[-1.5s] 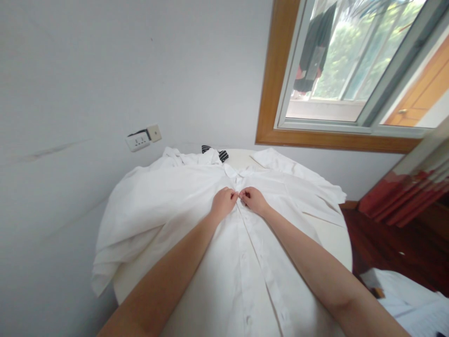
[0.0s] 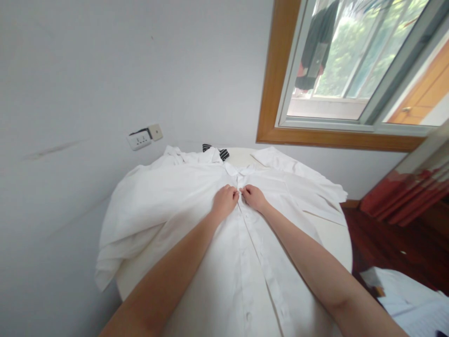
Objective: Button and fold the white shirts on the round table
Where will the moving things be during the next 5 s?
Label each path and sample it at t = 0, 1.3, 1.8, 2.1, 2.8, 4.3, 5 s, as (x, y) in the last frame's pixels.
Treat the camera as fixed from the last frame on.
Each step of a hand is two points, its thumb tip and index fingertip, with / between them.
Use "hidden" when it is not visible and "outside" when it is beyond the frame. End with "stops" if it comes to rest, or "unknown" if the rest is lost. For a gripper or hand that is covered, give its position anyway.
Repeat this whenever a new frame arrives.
white button-up shirt: (243, 227) (244, 223) (242, 214) (242, 212) (242, 211) (247, 224) (248, 225)
left hand: (236, 192)/(235, 196) (235, 197)/(238, 188) (235, 190)/(237, 183) (236, 188)/(238, 180) (235, 185)/(237, 179) (241, 219)/(242, 215) (242, 215)/(240, 216)
right hand: (242, 189)/(243, 195) (248, 196)/(253, 186) (241, 189)/(244, 180) (239, 189)/(240, 180) (245, 187)/(242, 179) (249, 217)/(251, 220) (254, 216)/(251, 216)

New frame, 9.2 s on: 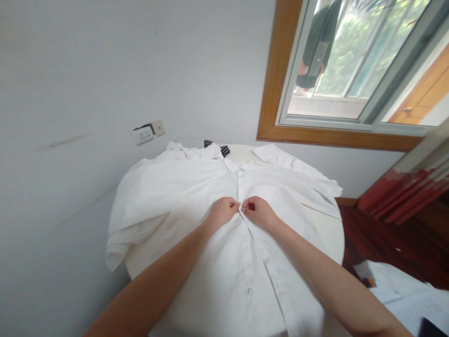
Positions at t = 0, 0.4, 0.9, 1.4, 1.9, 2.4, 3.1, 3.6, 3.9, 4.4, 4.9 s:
left hand: (238, 204)/(237, 211) (238, 205)/(236, 211) (238, 207)/(236, 209) (237, 207)/(234, 209) (237, 211)/(236, 213) (237, 205)/(236, 208) (237, 209)/(236, 212) (237, 210)/(236, 212) (237, 210)/(236, 212) (236, 211)/(235, 213) (237, 215)/(239, 211)
right hand: (244, 210)/(243, 211) (243, 211)/(243, 210) (243, 212)/(243, 211) (244, 213)/(243, 211) (245, 214)/(242, 213) (245, 211)/(244, 210) (247, 213)/(247, 218) (251, 215)/(244, 212) (250, 216)/(243, 215) (247, 220)/(249, 223) (246, 214)/(244, 214)

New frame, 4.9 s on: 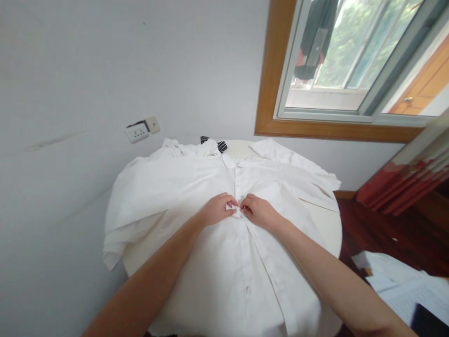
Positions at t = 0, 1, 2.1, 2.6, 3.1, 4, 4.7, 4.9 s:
white button-up shirt: (241, 215) (240, 210) (242, 207) stops
left hand: (234, 211)/(236, 207) (233, 198)/(234, 194) (238, 196)/(238, 194) (237, 195)/(238, 195) (238, 194)/(238, 198) stops
right hand: (244, 210)/(241, 210) (240, 200)/(240, 195) (246, 194)/(244, 197) (243, 200)/(242, 195) (247, 195)/(243, 196) (244, 195)/(239, 196) stops

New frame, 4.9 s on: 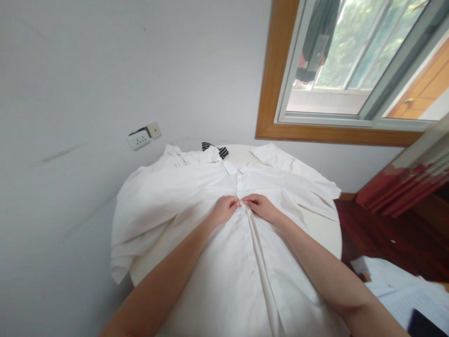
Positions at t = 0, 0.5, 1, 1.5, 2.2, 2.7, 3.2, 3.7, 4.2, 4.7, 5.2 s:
left hand: (239, 204)/(240, 208) (237, 204)/(239, 207) (241, 200)/(237, 210) (239, 200)/(237, 209) (237, 200)/(238, 206) (238, 201)/(237, 207) (238, 201)/(238, 208) (237, 201)/(238, 207) (238, 200)/(237, 206) (231, 198)/(231, 196) (233, 211)/(232, 196)
right hand: (246, 203)/(240, 203) (243, 205)/(241, 203) (245, 205)/(241, 204) (244, 205)/(242, 204) (243, 207)/(242, 204) (242, 207)/(242, 208) (241, 207)/(243, 211) (242, 201)/(242, 207) (243, 197)/(244, 206) (248, 197)/(248, 203) (253, 212)/(259, 198)

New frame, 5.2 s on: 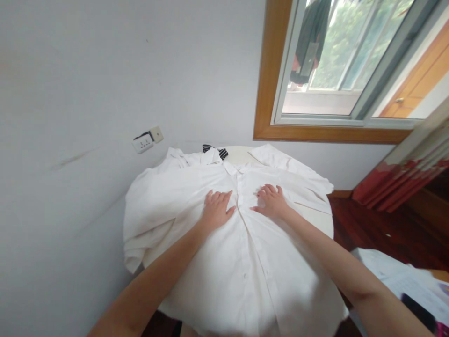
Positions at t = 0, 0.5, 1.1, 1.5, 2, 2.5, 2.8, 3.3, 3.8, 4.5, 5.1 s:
left hand: (234, 207)/(232, 194) (232, 197)/(232, 189) (234, 193)/(234, 185) (235, 196)/(236, 188) (235, 194)/(236, 187) (242, 211)/(242, 211) (245, 216)/(243, 213) (245, 216)/(243, 215) (243, 216)/(243, 216) (244, 217)/(242, 220) (245, 216)/(244, 219)
right hand: (252, 208)/(257, 195) (245, 193)/(248, 187) (250, 196)/(246, 190) (245, 198)/(243, 191) (243, 199)/(244, 189) (252, 205)/(252, 205) (250, 219)/(254, 213) (256, 212)/(253, 212) (251, 218)/(249, 216) stops

